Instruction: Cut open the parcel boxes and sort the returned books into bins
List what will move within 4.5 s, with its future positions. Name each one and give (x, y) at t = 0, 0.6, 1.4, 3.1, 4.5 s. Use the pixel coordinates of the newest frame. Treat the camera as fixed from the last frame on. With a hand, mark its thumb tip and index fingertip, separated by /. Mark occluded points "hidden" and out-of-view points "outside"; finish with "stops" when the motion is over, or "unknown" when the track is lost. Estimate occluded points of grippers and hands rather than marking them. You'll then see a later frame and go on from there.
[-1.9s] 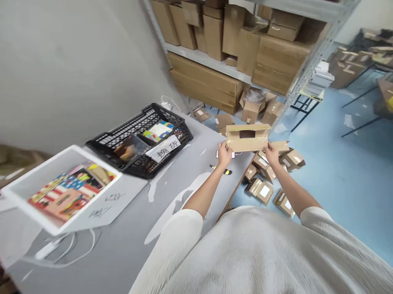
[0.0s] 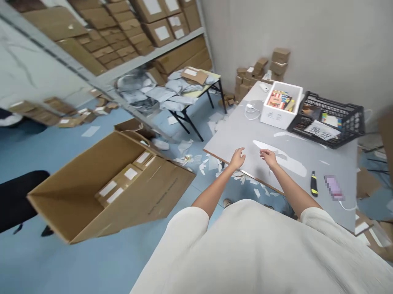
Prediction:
small sealed cardboard parcel with white labels: hidden hidden (130, 177) (160, 185) (158, 185)
left hand: (244, 155)/(245, 148) (172, 169)/(172, 163) (123, 180)/(124, 176) (162, 183)/(154, 188) (165, 182)/(151, 188)
right hand: (260, 152)/(260, 151) (182, 156)/(183, 156) (132, 166)/(131, 169) (159, 182)/(161, 182) (166, 173)/(171, 164)

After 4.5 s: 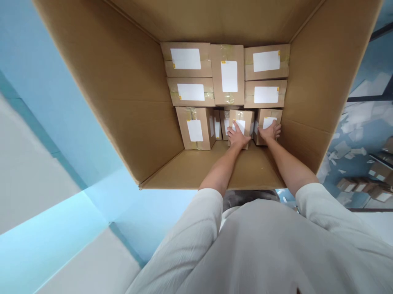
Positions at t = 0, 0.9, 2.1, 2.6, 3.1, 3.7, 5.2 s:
small sealed cardboard parcel with white labels: (240, 128) (232, 101) (385, 276) (344, 276) (353, 268) (356, 261) (356, 282)
left hand: (250, 138)/(233, 121) (240, 133)/(205, 90) (360, 252)/(380, 221) (326, 261)/(339, 250) unknown
right hand: (259, 127)/(273, 121) (251, 115)/(250, 111) (360, 256)/(350, 243) (323, 256)/(323, 249) (330, 257)/(329, 251) (336, 252)/(335, 248) (295, 184)/(299, 169)

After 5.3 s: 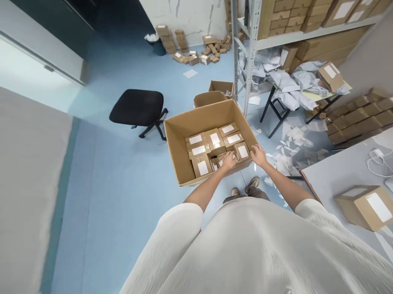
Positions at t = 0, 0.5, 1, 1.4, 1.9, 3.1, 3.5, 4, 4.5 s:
small sealed cardboard parcel with white labels: (243, 151) (243, 151) (243, 151) (244, 153) (241, 154) (228, 124) (254, 111) (318, 139) (364, 176)
left hand: (235, 158)/(235, 152) (230, 154)/(230, 151) (240, 158)/(239, 153) (243, 162)/(242, 155) (241, 161)/(237, 154) (228, 134)/(220, 123) (247, 125)/(246, 108) (299, 144)/(306, 130) (335, 174)/(344, 168)
right hand: (252, 152)/(250, 147) (241, 148)/(241, 145) (243, 156)/(244, 154) (244, 159)/(246, 155) (245, 157)/(247, 153) (235, 128)/(237, 124) (260, 122)/(265, 115) (312, 146)/(319, 142) (345, 179)/(347, 175)

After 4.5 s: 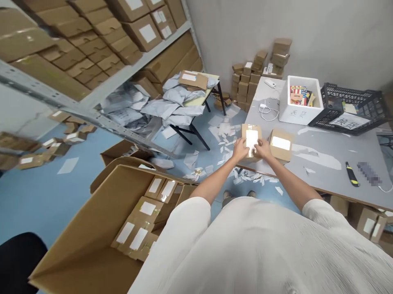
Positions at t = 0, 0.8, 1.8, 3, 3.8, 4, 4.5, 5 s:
small sealed cardboard parcel with white labels: (252, 140) (264, 142) (290, 144) stops
larger sealed cardboard parcel with white labels: (158, 250) (158, 250) (158, 250) (158, 250) (165, 245) (164, 244) (146, 242) (109, 213)
left hand: (246, 149)/(247, 139) (256, 145)/(260, 141) (185, 187)/(186, 179) (159, 239)/(157, 236) (170, 247)/(168, 248) (169, 246)/(166, 248) (144, 246)/(138, 251) (109, 222)/(95, 222)
right hand: (255, 145)/(255, 140) (268, 145)/(267, 142) (187, 176)/(183, 176) (169, 216)/(169, 216) (175, 239)/(176, 235) (172, 239)/(176, 234) (157, 231)/(162, 225) (130, 201)/(134, 196)

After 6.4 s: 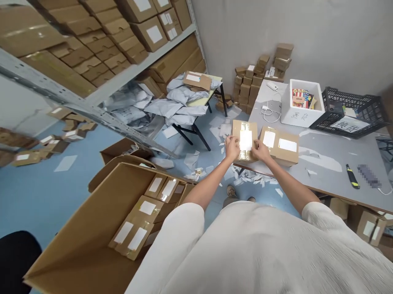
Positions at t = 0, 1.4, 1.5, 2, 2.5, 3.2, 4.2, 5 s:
small sealed cardboard parcel with white labels: (287, 148) (287, 148) (287, 148) (287, 148) (287, 148) (287, 148) (287, 148) (313, 145)
small sealed cardboard parcel with white labels: (269, 141) (269, 141) (269, 141) (269, 141) (269, 141) (293, 141) (279, 139) (275, 139)
larger sealed cardboard parcel with white labels: (245, 140) (268, 134) (263, 132) (257, 134) (255, 133) stops
left hand: (236, 147)/(239, 141) (259, 140)/(262, 133) (258, 137)/(259, 132) (250, 139)/(250, 134) (246, 138)/(246, 131) (284, 147)/(289, 144) (263, 142)/(266, 138) (281, 146)/(286, 144)
right hand: (252, 147)/(253, 140) (276, 137)/(278, 132) (273, 135)/(273, 131) (261, 142)/(267, 137) (263, 141)/(265, 136) (298, 145)/(296, 142) (275, 143)/(271, 137) (296, 147)/(292, 142)

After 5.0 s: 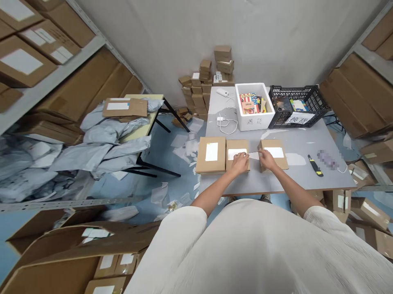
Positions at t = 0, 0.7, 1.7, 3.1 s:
small sealed cardboard parcel with white labels: (273, 154) (276, 153) (286, 152) (287, 150)
left hand: (245, 162)/(250, 157) (270, 167)/(266, 154) (282, 165)/(278, 154) (275, 148)/(265, 141)
right hand: (260, 156)/(256, 152) (283, 159)/(281, 151) (290, 149)/(288, 142) (297, 151)/(296, 146)

